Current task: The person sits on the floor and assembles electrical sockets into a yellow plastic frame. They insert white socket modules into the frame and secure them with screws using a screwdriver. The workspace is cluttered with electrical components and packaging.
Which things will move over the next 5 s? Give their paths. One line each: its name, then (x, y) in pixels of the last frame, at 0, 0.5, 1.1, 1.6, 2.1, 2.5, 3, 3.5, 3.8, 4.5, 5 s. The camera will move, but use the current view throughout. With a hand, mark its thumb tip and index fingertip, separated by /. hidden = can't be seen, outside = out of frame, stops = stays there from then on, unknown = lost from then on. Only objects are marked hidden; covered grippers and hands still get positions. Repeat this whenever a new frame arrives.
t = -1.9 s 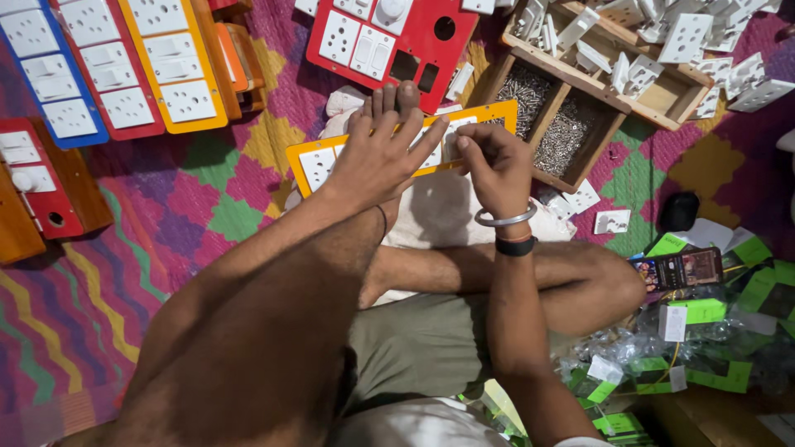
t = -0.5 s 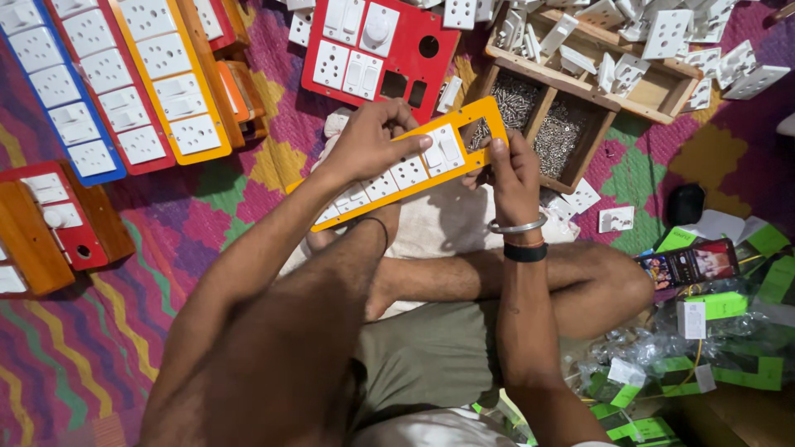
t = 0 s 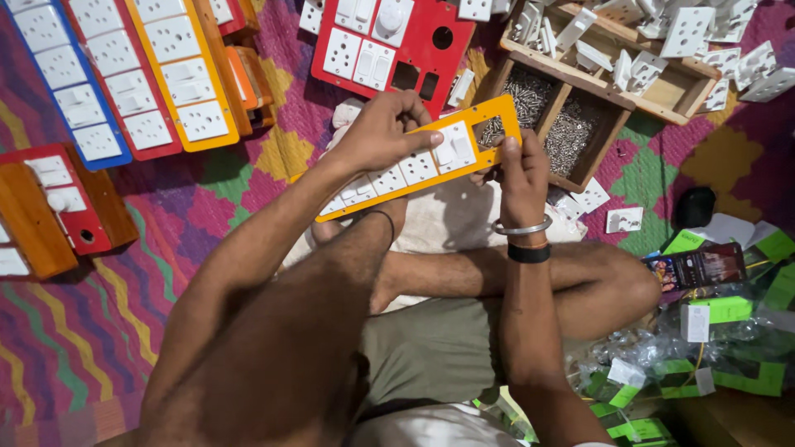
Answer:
yellow switchboard panel with white sockets: (410, 164) (410, 162) (417, 142) (389, 126) (413, 144) (412, 153) (414, 155) (404, 160) (410, 160) (386, 144) (409, 156)
left hand: (436, 137)/(422, 133) (433, 136)/(429, 130) (432, 190)/(486, 147) (413, 132)/(464, 18) (417, 139)/(456, 121) (411, 149)/(454, 127) (410, 154)/(448, 124) (404, 151)/(445, 138) (406, 139)/(451, 124) (388, 138)/(424, 125) (411, 155)/(446, 118)
right hand: (511, 136)/(496, 143) (510, 137)/(495, 142) (529, 121)/(507, 124) (570, 148)/(574, 135) (561, 152)/(558, 145) (514, 143)/(514, 139) (488, 141)/(483, 138) (476, 134)/(479, 147) (500, 135)/(480, 157) (518, 152)/(518, 145) (554, 156)/(555, 152)

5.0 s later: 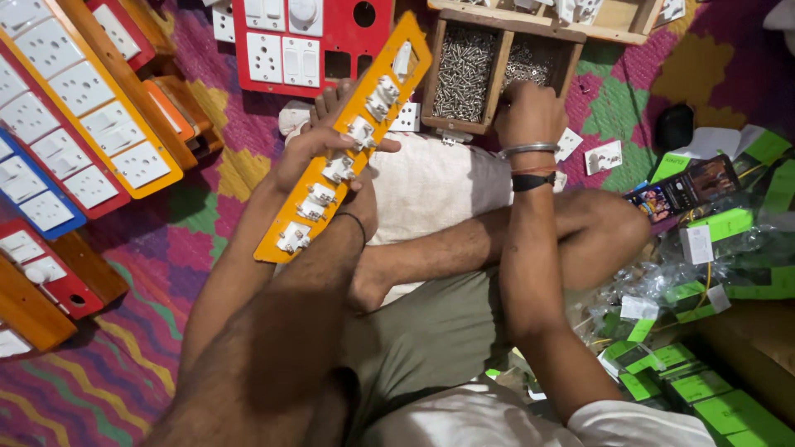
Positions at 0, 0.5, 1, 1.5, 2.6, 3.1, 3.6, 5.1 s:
left hand: (344, 143)/(377, 94) (346, 141)/(382, 103) (349, 149)/(382, 96) (347, 143)/(384, 107) (345, 143)/(382, 105) (333, 122)/(350, 98) (342, 151)/(377, 102) (351, 154)/(383, 100)
right hand: (511, 104)/(512, 99) (472, 103)/(474, 100) (418, 111)/(413, 109) (415, 111)/(412, 110) (411, 113)/(410, 107) (408, 117)/(404, 112) (410, 117)/(408, 111) (415, 121)/(411, 116)

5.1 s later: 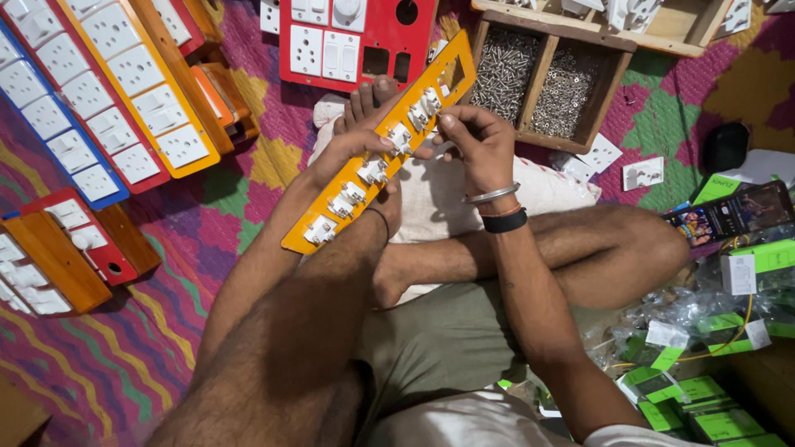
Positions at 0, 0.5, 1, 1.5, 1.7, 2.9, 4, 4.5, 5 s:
yellow switchboard panel with white sockets: (383, 149) (382, 149) (383, 149) (382, 150) (387, 145) (510, 126) (488, 114) stops
left hand: (383, 147)/(419, 95) (383, 147)/(421, 102) (381, 145)/(419, 104) (383, 147)/(420, 100) (391, 145)/(427, 88) (524, 101)/(558, 95) (487, 98)/(527, 107) (492, 101)/(528, 80) (495, 101)/(529, 85)
right hand: (450, 119)/(446, 113) (446, 118)/(447, 115) (446, 119)/(445, 111) (447, 117)/(444, 112) (453, 112)/(449, 109) (579, 102)/(578, 95) (569, 110)/(567, 102) (566, 90)/(562, 90) (559, 86)/(555, 90)

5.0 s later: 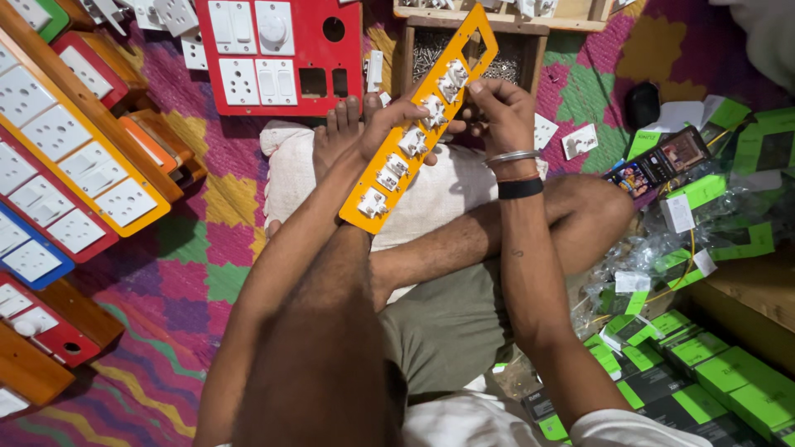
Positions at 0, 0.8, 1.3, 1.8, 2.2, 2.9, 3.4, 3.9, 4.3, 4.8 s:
left hand: (422, 108)/(450, 89) (422, 111)/(452, 106) (414, 108)/(448, 110) (406, 105)/(443, 103) (411, 108)/(437, 91) (415, 110)/(436, 79) stops
right hand: (477, 86)/(474, 90) (484, 75)/(479, 100) (510, 91)/(492, 76) (497, 105)/(492, 93) (485, 104)/(482, 99) (461, 96)/(458, 98) (455, 96)/(457, 96) (453, 88)/(461, 100) (455, 90)/(460, 97) (450, 104)/(455, 100)

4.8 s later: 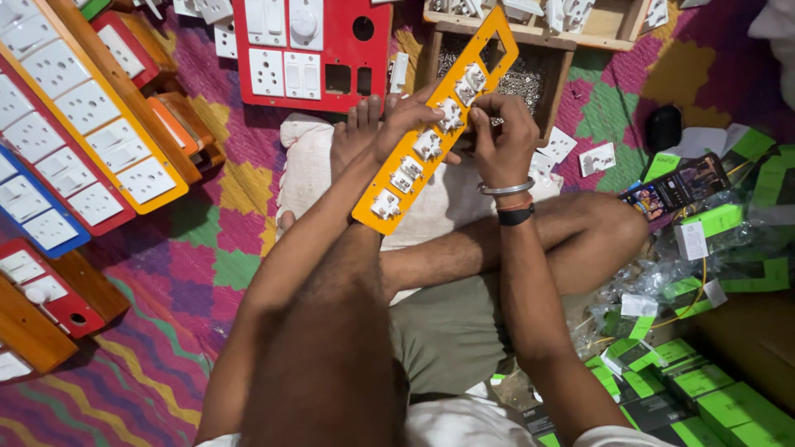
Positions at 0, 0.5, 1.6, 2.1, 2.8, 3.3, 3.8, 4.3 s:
yellow switchboard panel with white sockets: (435, 124) (434, 128) (442, 117) (434, 122) (437, 116) (438, 112) (434, 112) (437, 105)
left hand: (438, 113)/(461, 84) (429, 118)/(451, 88) (451, 104)/(465, 82) (436, 113)/(433, 89) (433, 95)/(456, 77) (432, 118)/(430, 89) (416, 144)/(400, 91) (432, 105)/(437, 83)
right hand: (477, 109)/(483, 105) (480, 115)/(484, 109) (499, 87)/(508, 81) (478, 95)/(488, 95) (511, 107)/(496, 91) (514, 106)/(494, 85) (507, 109)/(481, 97) (526, 95)/(514, 75)

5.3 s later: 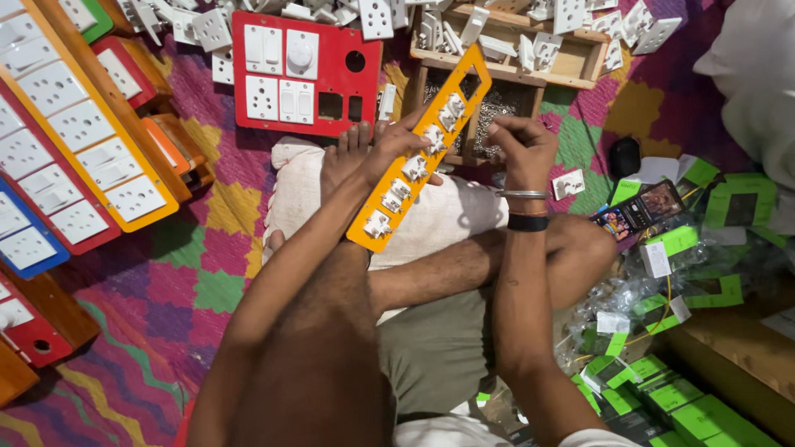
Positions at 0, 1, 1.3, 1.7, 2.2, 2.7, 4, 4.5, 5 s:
left hand: (425, 143)/(440, 101) (431, 155)/(453, 101) stops
right hand: (493, 127)/(496, 123) (471, 104)/(472, 101) (468, 109)/(470, 104) (470, 98)/(476, 102) (464, 112)/(470, 107) stops

